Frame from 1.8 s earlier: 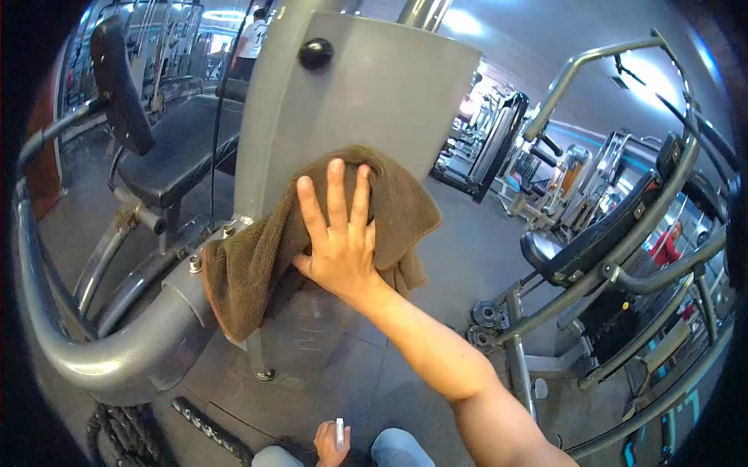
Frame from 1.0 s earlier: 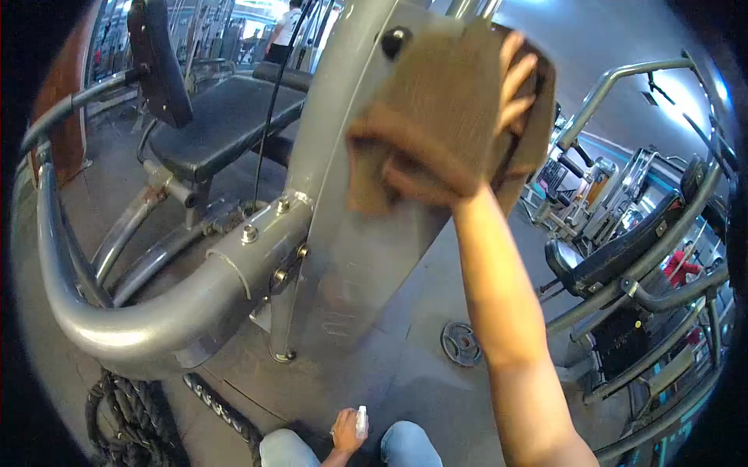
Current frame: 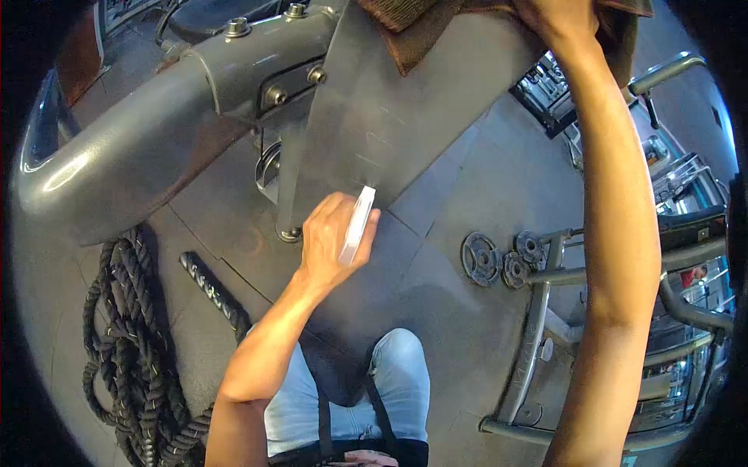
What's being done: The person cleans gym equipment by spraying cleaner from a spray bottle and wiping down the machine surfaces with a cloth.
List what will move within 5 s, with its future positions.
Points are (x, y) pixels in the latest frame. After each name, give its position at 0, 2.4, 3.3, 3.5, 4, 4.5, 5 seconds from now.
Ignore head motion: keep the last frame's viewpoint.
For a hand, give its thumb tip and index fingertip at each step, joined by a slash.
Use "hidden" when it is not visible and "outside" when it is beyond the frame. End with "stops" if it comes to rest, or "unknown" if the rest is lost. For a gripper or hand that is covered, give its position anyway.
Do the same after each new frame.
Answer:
brown cloth: (467, 12) hidden outside (366, 107) (262, 170) (176, 249) (421, 273)
clear spray bottle with white nozzle: (356, 228) hidden (262, 383) (265, 384) (254, 390) (229, 410) (243, 392)

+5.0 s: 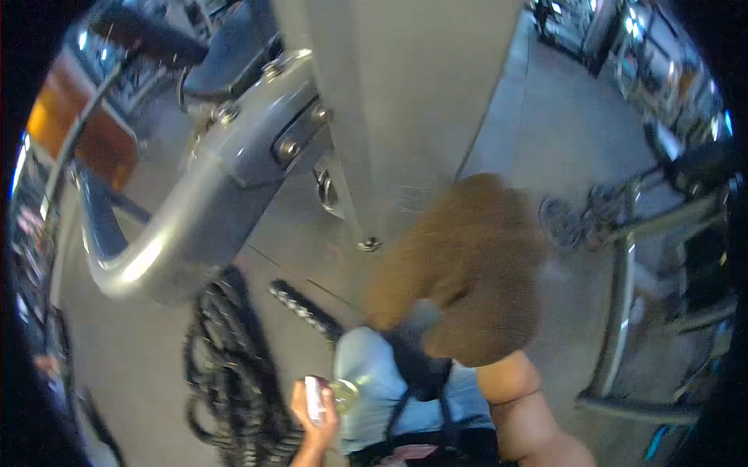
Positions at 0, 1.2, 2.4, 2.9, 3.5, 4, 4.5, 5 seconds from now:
brown cloth: (467, 269) (399, 94) (500, 236) (410, 53) (424, 104) (412, 195) (377, 186) (403, 239)
clear spray bottle with white nozzle: (328, 397) (408, 325) (410, 323) (409, 321) (404, 321) (403, 326) (349, 357) (364, 378)
left hand: (329, 387)/(325, 387) (419, 318)/(412, 314) (420, 316)/(412, 314) (417, 313)/(410, 312) (411, 312)/(403, 311) (412, 317)/(406, 316) (344, 361)/(331, 354) (355, 378)/(342, 377)
right hand: (429, 257)/(451, 193) (340, 95)/(318, 15) (512, 168)/(538, 163) (380, 79)/(350, 26) (399, 135)/(402, 52) (399, 218)/(392, 204) (326, 189)/(366, 163) (429, 217)/(434, 233)

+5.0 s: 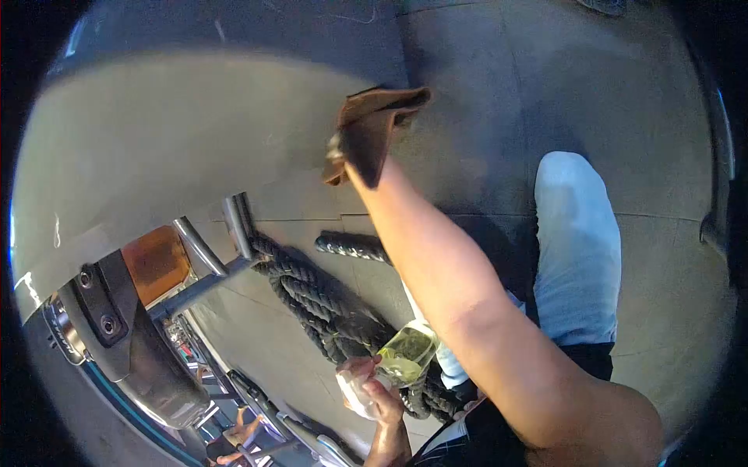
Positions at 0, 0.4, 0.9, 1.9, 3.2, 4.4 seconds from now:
brown cloth: (369, 128) (342, 141) (283, 135) (349, 146) (312, 163) (284, 145)
clear spray bottle with white nozzle: (394, 363) (378, 354) (373, 343) (387, 335) (391, 336) (380, 386)
left hand: (369, 383)/(373, 367) (349, 373)/(355, 360) (342, 366)/(351, 351) (362, 352)/(368, 343) (362, 352)/(372, 341) (362, 392)/(369, 377)
right hand: (372, 79)/(410, 84) (278, 124)/(345, 98) (194, 174)/(222, 122) (344, 172)/(342, 163) (292, 192)/(277, 178) (238, 154)/(291, 128)

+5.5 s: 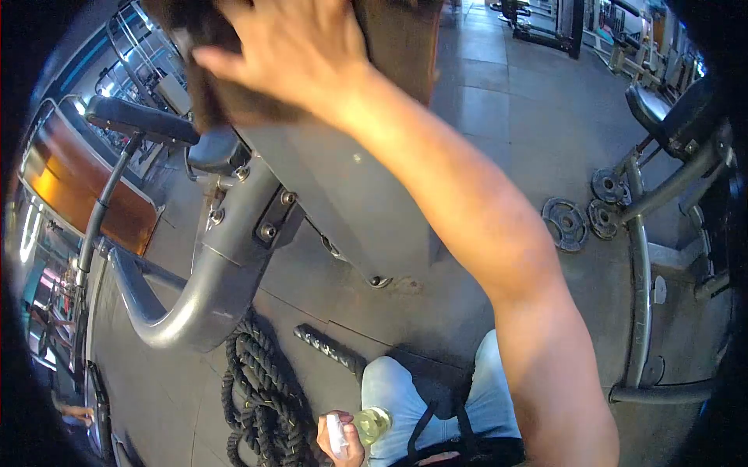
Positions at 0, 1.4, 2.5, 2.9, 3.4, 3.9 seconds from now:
brown cloth: (310, 47) outside (592, 265) (569, 168) outside (418, 69)
clear spray bottle with white nozzle: (360, 427) (391, 419) (468, 97) (480, 179) (321, 328) (386, 376)
left hand: (350, 423)/(338, 411) (384, 413)/(379, 410) outside/(435, 7) (477, 134)/(464, 144) (344, 317)/(332, 324) (372, 356)/(348, 349)
right hand: (206, 73)/(221, 21) outside (580, 279)/(614, 251) (552, 196)/(570, 173) outside (352, 68)/(366, 60)

